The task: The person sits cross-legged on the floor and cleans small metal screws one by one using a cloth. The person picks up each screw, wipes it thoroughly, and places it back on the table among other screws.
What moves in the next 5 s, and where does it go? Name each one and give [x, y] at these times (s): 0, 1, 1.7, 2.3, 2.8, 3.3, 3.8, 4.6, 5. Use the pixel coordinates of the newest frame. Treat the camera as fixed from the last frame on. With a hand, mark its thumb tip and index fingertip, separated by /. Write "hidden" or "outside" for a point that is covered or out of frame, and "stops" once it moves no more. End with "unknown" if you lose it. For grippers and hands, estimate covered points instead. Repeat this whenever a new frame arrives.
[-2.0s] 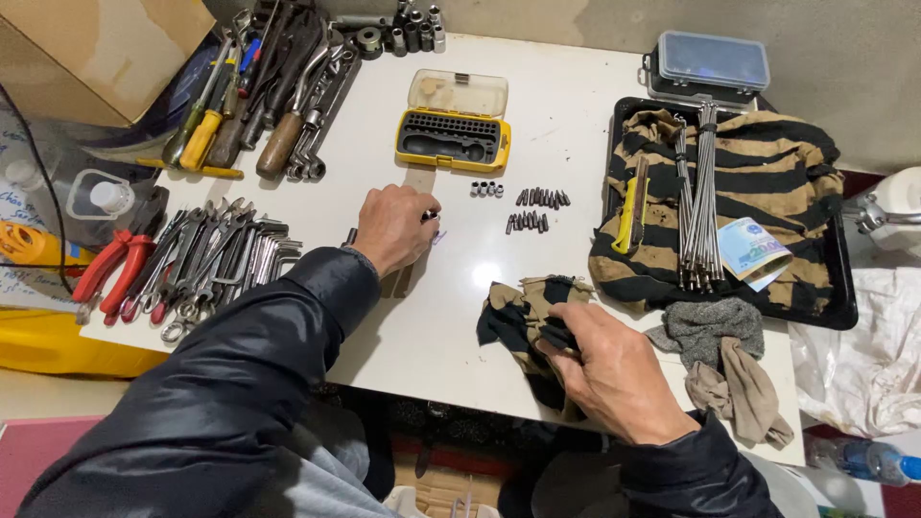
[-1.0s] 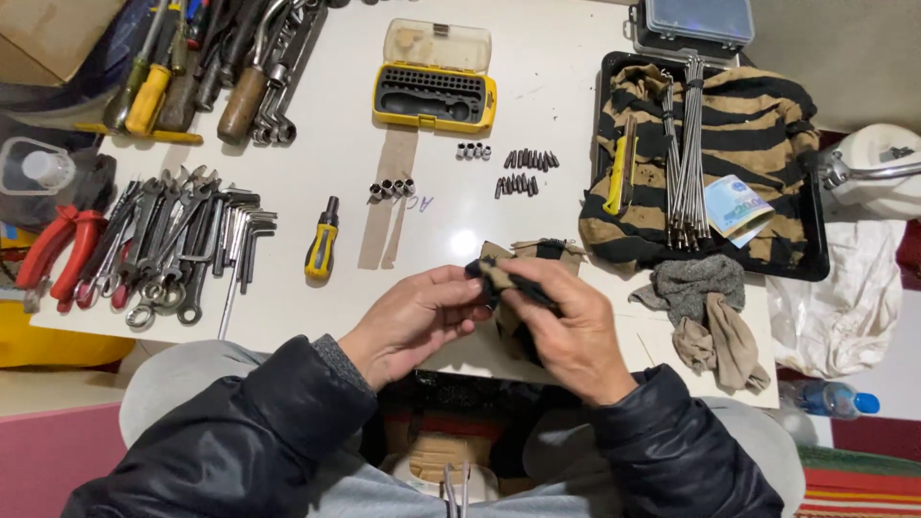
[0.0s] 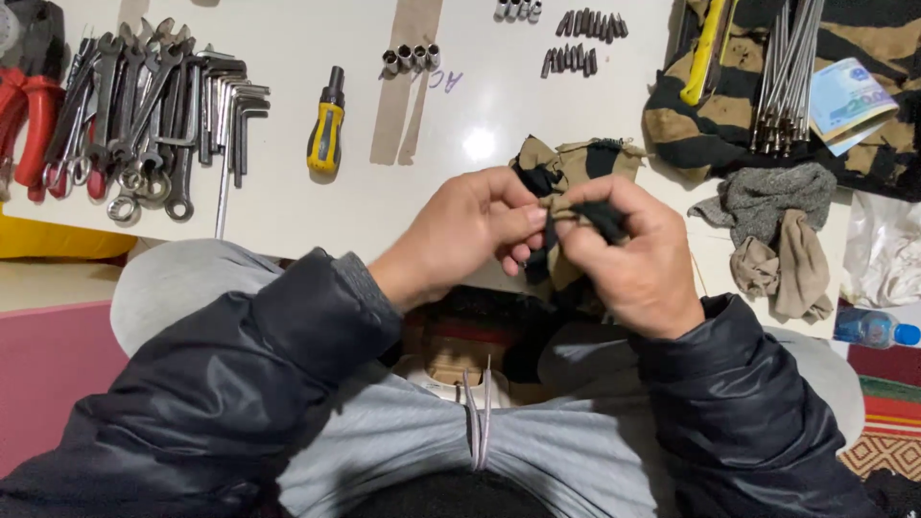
small metal socket: [544, 213] [537, 193] [542, 204] [546, 213] [543, 219] [547, 219] [543, 219] [538, 200] [540, 198]
right hand: [558, 229]/[560, 205] [542, 220]/[540, 196] [574, 193]/[574, 181] [586, 182]/[583, 169] [574, 185]/[572, 165] [565, 195]/[563, 172] [571, 190]/[567, 168] [548, 207]/[547, 183] [559, 211]/[563, 188]

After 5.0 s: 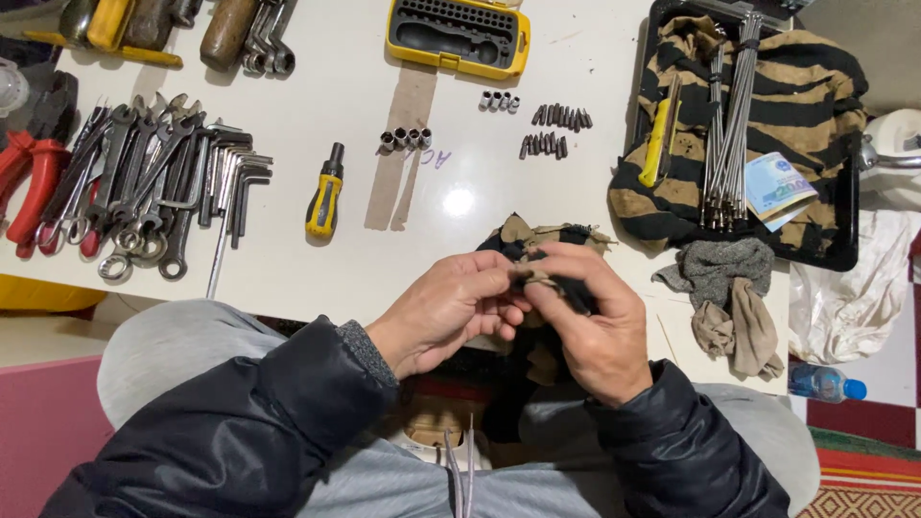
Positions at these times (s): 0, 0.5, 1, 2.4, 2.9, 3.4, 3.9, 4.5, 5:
small metal socket: [517, 272] hidden hidden [524, 275] [523, 271] [523, 275] [521, 281] [514, 306] [522, 304]
left hand: [514, 277]/[523, 284] [511, 275]/[520, 281] [516, 273]/[526, 280] [518, 269]/[529, 282] [514, 266]/[527, 270] [515, 270]/[523, 265] [514, 275]/[521, 271] [509, 290]/[514, 302] [516, 297]/[517, 307]
right hand: [534, 286]/[537, 266] [526, 283]/[527, 260] [526, 287]/[526, 266] [563, 271]/[564, 238] [575, 265]/[574, 251] [539, 284]/[534, 273] [542, 297]/[539, 281] [528, 317]/[514, 291] [538, 317]/[528, 294]

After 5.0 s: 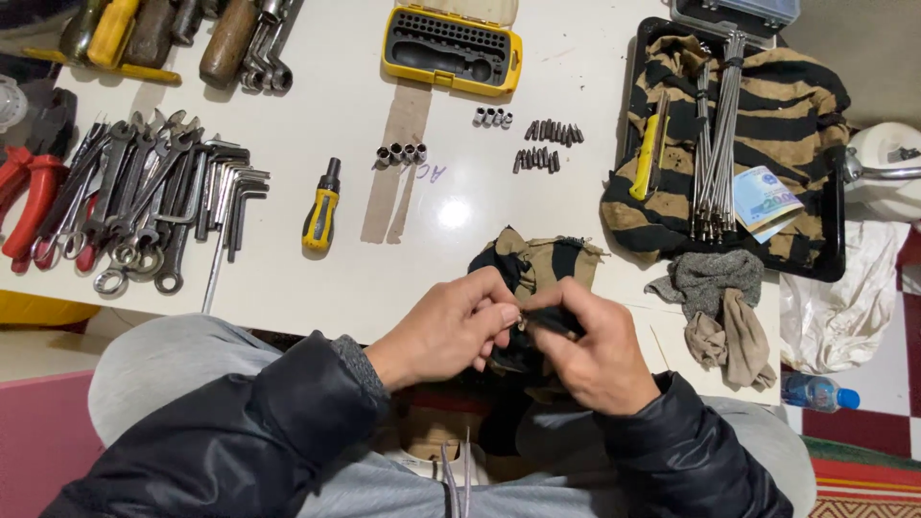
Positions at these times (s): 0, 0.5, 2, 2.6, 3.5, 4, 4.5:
small metal socket: [520, 315] [502, 282] hidden hidden hidden hidden [504, 285]
left hand: [513, 309]/[514, 318] [495, 269]/[504, 277] [500, 298]/[501, 317] [507, 293]/[507, 300] [510, 300]/[514, 300] [497, 274]/[502, 298] [497, 284]/[503, 316]
right hand: [535, 328]/[525, 305] [551, 293]/[554, 264] [526, 333]/[510, 305] [528, 320]/[521, 298] [530, 311]/[529, 283] [531, 287]/[524, 256] [521, 309]/[511, 283]

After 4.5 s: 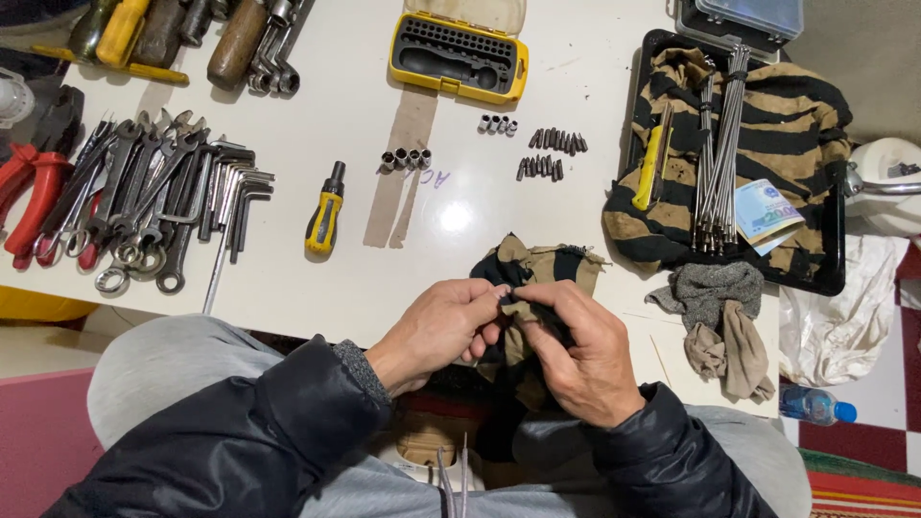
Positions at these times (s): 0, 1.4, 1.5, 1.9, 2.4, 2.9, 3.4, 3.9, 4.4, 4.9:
small metal socket: [507, 292] [507, 313] hidden hidden hidden hidden hidden hidden hidden hidden
left hand: [500, 291]/[505, 323] [510, 297]/[493, 322] [513, 295]/[501, 324] [516, 303]/[502, 323] [509, 293]/[487, 329] [514, 295]/[498, 328] [511, 306]/[496, 330] [508, 301]/[505, 323] [501, 303]/[492, 323] [511, 304]/[498, 322]
right hand: [524, 317]/[514, 291] [519, 325]/[517, 319] [522, 325]/[522, 322] [532, 310]/[536, 299] [523, 321]/[523, 312] [524, 322]/[522, 319] [526, 320]/[526, 314] [526, 318]/[528, 309] [515, 327]/[514, 324] [525, 313]/[531, 306]

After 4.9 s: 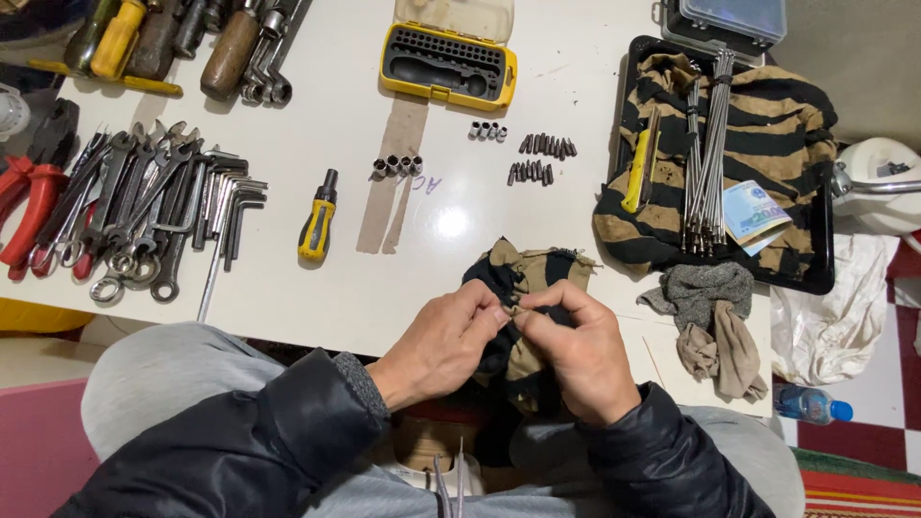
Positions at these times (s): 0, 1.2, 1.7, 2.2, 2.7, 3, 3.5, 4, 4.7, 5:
left hand: [503, 308]/[492, 326] [480, 269]/[498, 275] [492, 278]/[491, 270] [496, 290]/[494, 281] [498, 298]/[501, 291] [495, 305]/[498, 306] [501, 311]/[506, 311] [505, 301]/[482, 329] [496, 296]/[495, 332] [503, 307]/[497, 323]
right hand: [518, 317]/[524, 310] [551, 287]/[569, 264] [534, 292]/[537, 273] [504, 315]/[498, 286] [517, 310]/[514, 284] [509, 317]/[508, 301] [522, 317]/[524, 301] [512, 333]/[511, 335] [504, 333]/[500, 329] [514, 325]/[519, 313]

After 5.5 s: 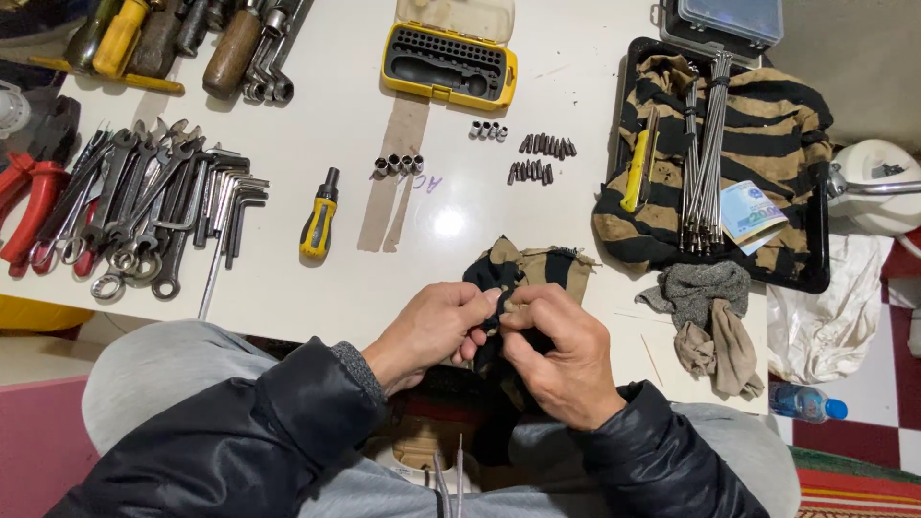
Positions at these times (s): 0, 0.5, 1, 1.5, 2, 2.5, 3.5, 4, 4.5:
small metal socket: hidden [503, 289] [499, 286] [507, 294] [508, 300] [509, 299] [497, 328] [506, 316] [503, 318]
left hand: [501, 290]/[485, 324] [493, 287]/[497, 297] [493, 278]/[496, 292] [501, 296]/[507, 308] [496, 290]/[502, 300] [497, 298]/[503, 297] [503, 310]/[487, 337] [499, 302]/[500, 303] [499, 322]/[506, 314]
right hand: [511, 326]/[510, 330] [530, 294]/[542, 266] [525, 305]/[528, 290] [505, 319]/[508, 287] [523, 307]/[523, 289] [520, 312]/[520, 299] [511, 340]/[505, 346] [516, 327]/[517, 310] [511, 332]/[515, 303]

